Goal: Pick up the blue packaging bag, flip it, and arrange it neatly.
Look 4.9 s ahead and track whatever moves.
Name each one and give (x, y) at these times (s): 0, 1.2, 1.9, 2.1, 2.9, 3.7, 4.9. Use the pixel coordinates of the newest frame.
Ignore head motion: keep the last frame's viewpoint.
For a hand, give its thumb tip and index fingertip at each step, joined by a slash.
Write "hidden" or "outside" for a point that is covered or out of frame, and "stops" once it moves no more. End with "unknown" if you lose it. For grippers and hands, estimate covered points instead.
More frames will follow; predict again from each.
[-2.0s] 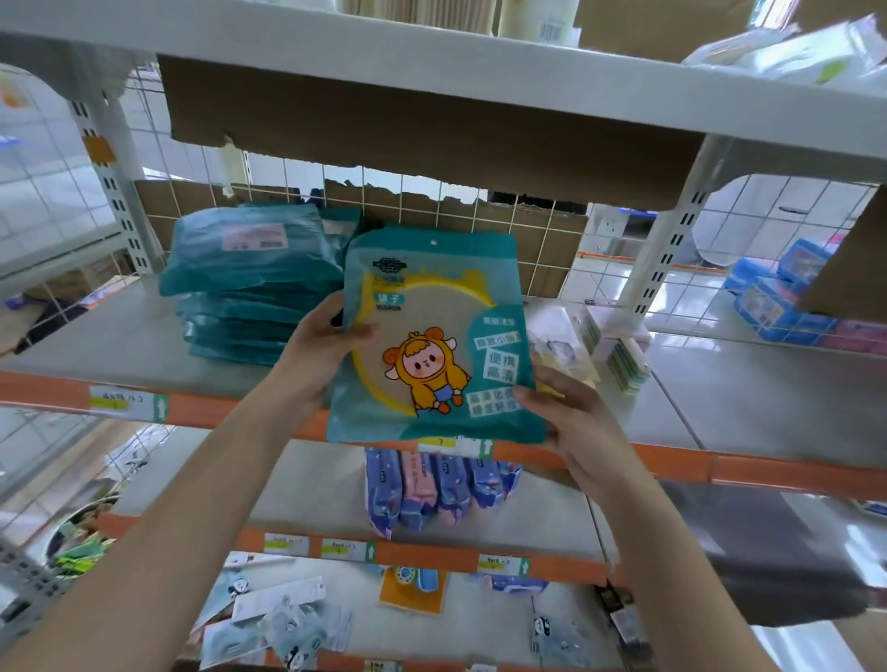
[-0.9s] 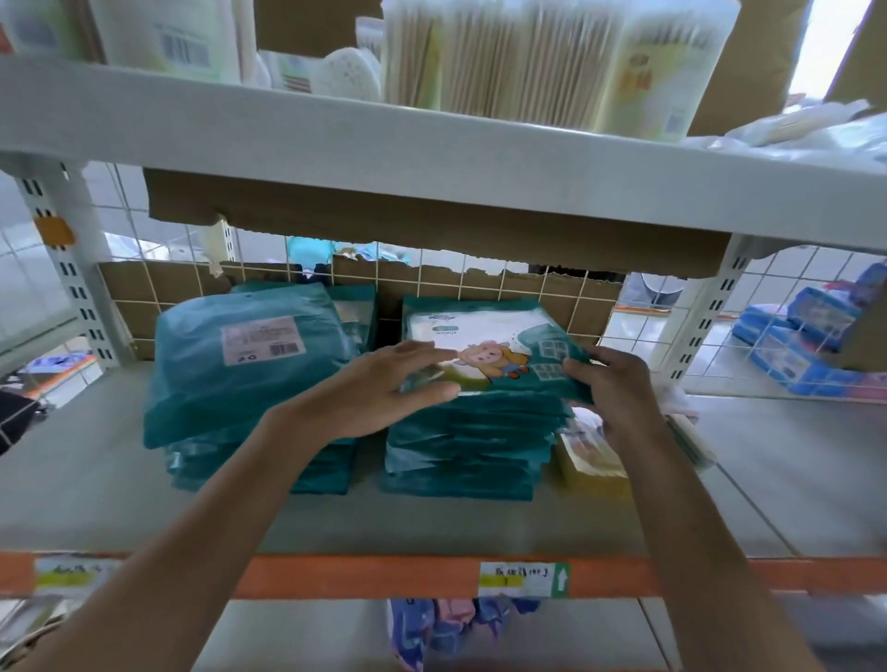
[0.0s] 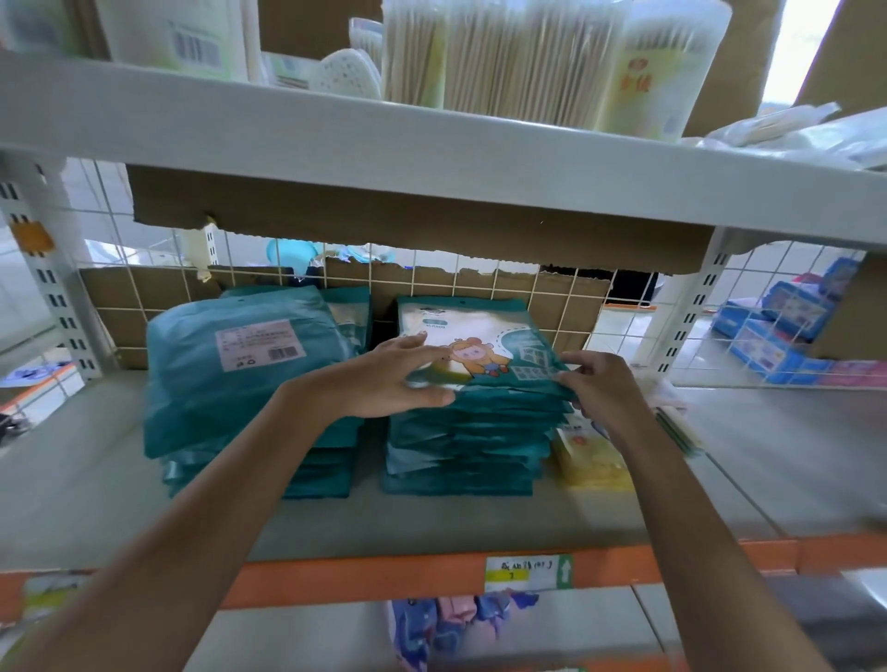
teal bag with orange ring and cartoon sheep: (249, 364) (249, 364) (221, 348) (199, 302) (300, 354) (271, 338) (278, 338)
left hand: (454, 397)/(455, 343) (235, 450)/(254, 365) (152, 352)/(172, 347) (131, 293)/(111, 229) (244, 459)/(246, 423) (184, 315)/(181, 323) (292, 389)/(324, 343)
right hand: (554, 367)/(553, 351) (375, 442)/(380, 365) (272, 377)/(272, 340) (284, 348)/(293, 323) (308, 479)/(325, 452) (418, 317)/(433, 287) (401, 344)/(413, 312)

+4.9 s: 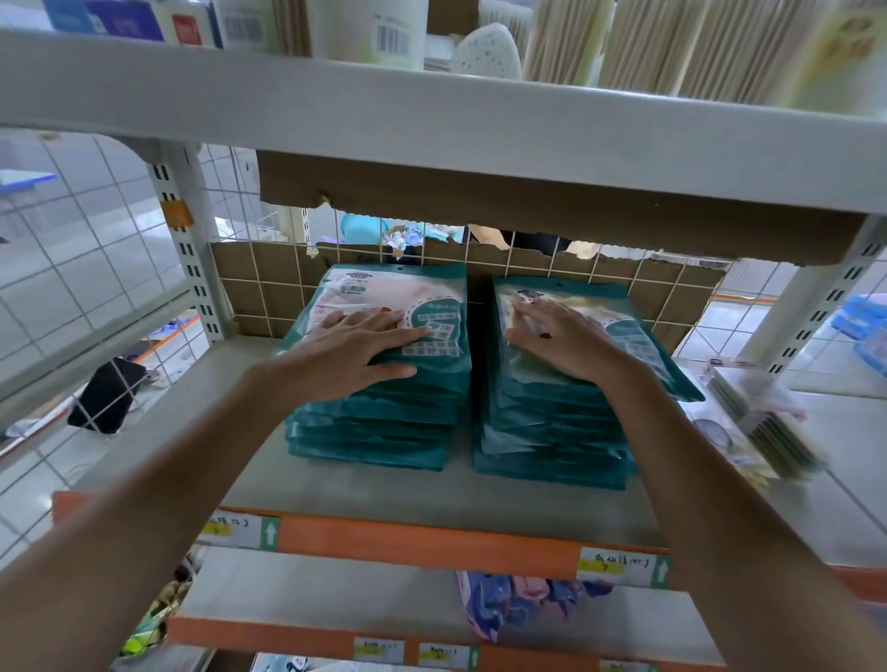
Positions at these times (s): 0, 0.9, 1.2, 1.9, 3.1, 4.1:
left hand: (415, 368)/(431, 323) (305, 361)/(288, 325) (320, 411)/(307, 370) (319, 426)/(289, 377) (322, 413)/(321, 388) (332, 390)/(325, 353)
right hand: (504, 328)/(514, 297) (502, 340)/(494, 314) (462, 431)/(466, 397) (402, 443)/(457, 391) (402, 431)/(451, 386) (389, 410)/(457, 362)

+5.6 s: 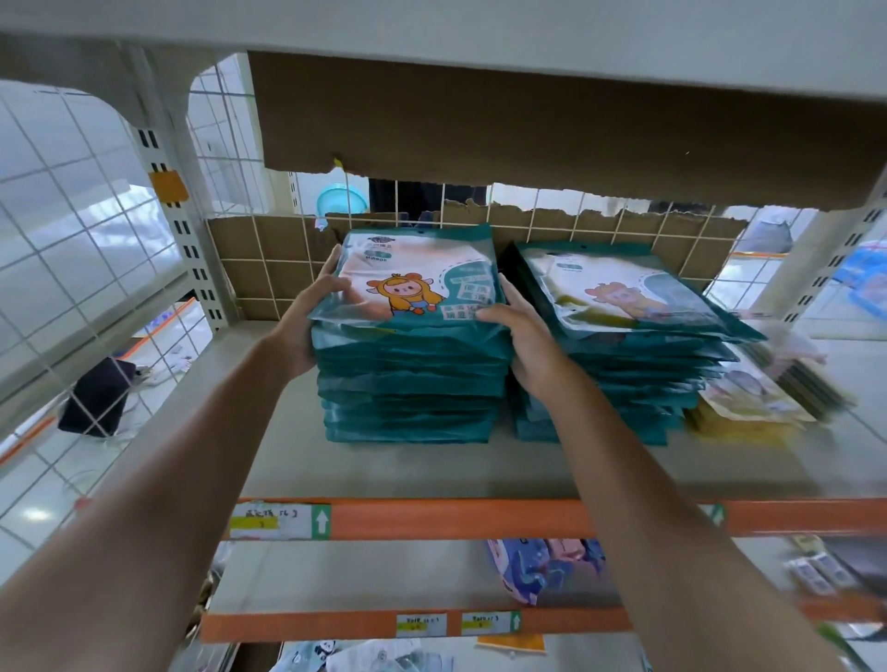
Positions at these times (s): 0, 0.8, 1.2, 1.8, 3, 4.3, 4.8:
left hand: (365, 284)/(370, 262) (345, 293)/(349, 263) (336, 270)/(349, 266) (386, 286)/(366, 247) (322, 283)/(372, 294) (385, 451)/(338, 393) (378, 409)/(355, 383)
right hand: (465, 317)/(483, 278) (467, 314)/(494, 273) (481, 284)/(506, 262) (438, 289)/(464, 274) (470, 292)/(490, 272) (487, 458)/(513, 399) (446, 445)/(486, 369)

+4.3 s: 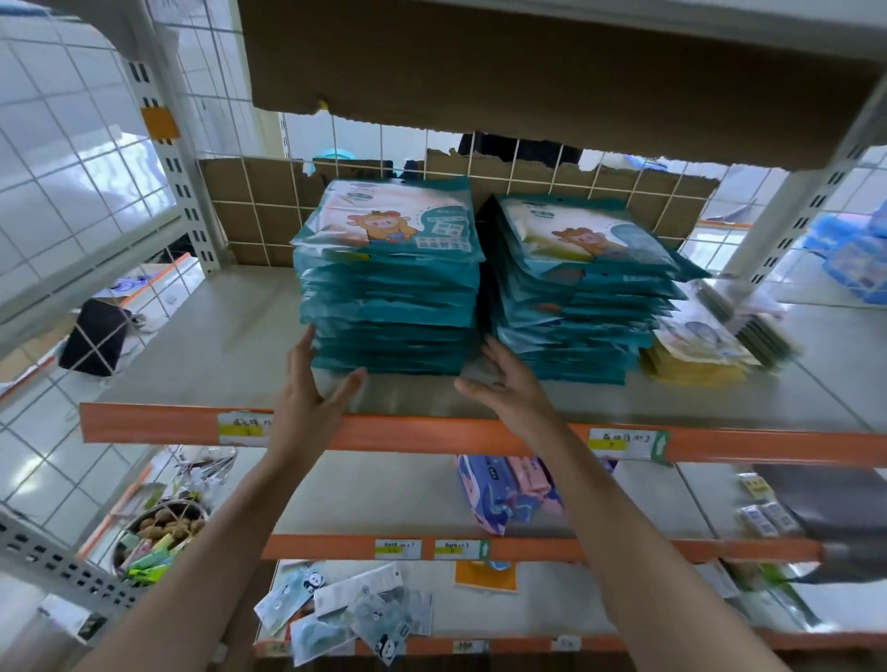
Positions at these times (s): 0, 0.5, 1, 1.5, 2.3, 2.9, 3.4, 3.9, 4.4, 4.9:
left hand: (361, 371)/(320, 318) (356, 335)/(337, 315) (345, 330)/(336, 314) (333, 316)/(326, 295) (326, 311)/(330, 296) (331, 312)/(327, 298) (327, 309)/(295, 283) (358, 375)/(321, 333) (512, 423)/(488, 373) (526, 345)/(473, 322)
right hand: (455, 384)/(484, 336) (416, 365)/(459, 307) (431, 371)/(456, 313) (421, 335)/(464, 301) (439, 317)/(459, 305) (441, 322)/(457, 302) (439, 311)/(472, 294) (495, 378)/(506, 339) (646, 429)/(644, 372) (627, 371)/(631, 328)

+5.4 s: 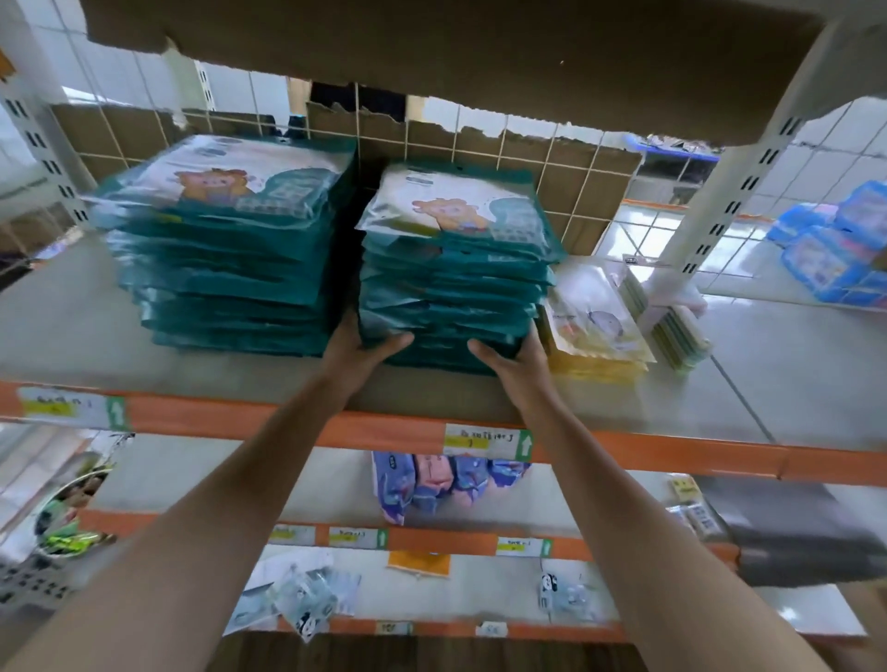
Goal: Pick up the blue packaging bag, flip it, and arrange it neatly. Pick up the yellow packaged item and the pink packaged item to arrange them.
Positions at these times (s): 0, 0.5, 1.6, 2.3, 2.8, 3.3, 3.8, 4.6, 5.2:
stack of smaller teal bags: (446, 302) (448, 302) (448, 301) (448, 304) (446, 303) (447, 309) (450, 309) (447, 311) (411, 304)
left hand: (407, 337)/(379, 304) (395, 329)/(385, 305) (400, 292)/(358, 242) (410, 251)/(367, 197) (409, 208)/(373, 184) (411, 214)/(376, 196) (386, 219)/(390, 213) (397, 208)/(389, 181) (575, 276)/(587, 222)
right hand: (468, 343)/(498, 312) (467, 346)/(489, 319) (491, 304)/(539, 266) (504, 270)/(525, 248) (525, 235)/(530, 229) (527, 252)/(529, 235) (532, 253)/(544, 239) (525, 242)/(532, 224) (611, 275)/(619, 241)

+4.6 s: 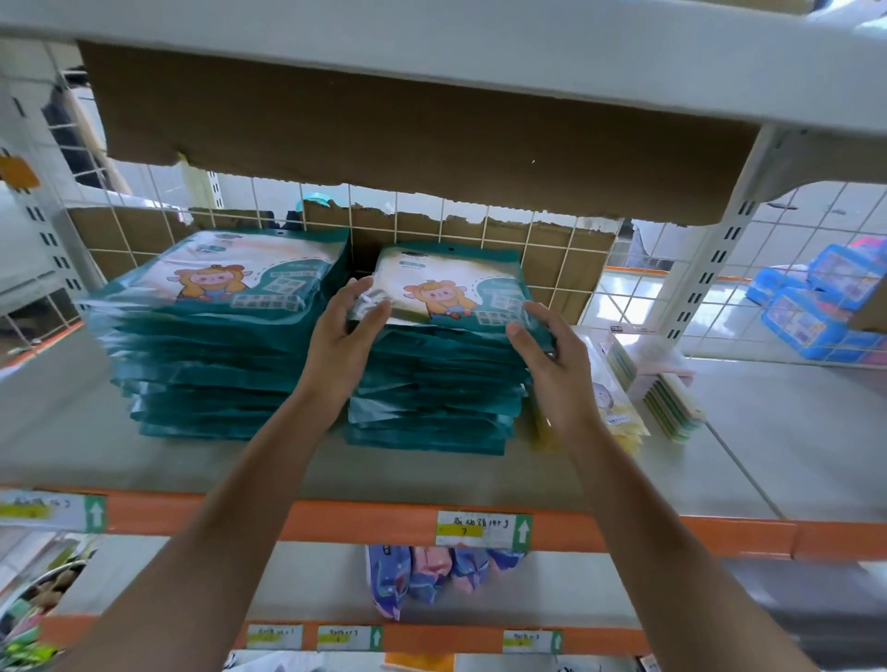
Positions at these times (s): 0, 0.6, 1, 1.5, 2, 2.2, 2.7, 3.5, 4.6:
stack of smaller teal bags: (438, 388) (402, 381) stops
stack of yellow packets: (614, 402) (614, 402) (614, 402) (598, 392) (581, 386) (582, 387) (586, 387) (568, 392) (582, 386)
left hand: (385, 299)/(377, 272) (557, 360)/(566, 307) (642, 400)/(649, 362) (591, 416)/(548, 374) (588, 433)/(536, 386) (592, 432)/(537, 386) (579, 391)/(529, 374) (561, 368)/(544, 364) (584, 397)/(530, 375)
right hand: (508, 326)/(514, 308) (594, 355)/(599, 320) (673, 401)/(673, 361) (609, 448)/(619, 388) (590, 447)/(620, 386) (590, 444)/(615, 388) (607, 415)/(614, 385) (565, 380)/(578, 361) (591, 420)/(595, 397)

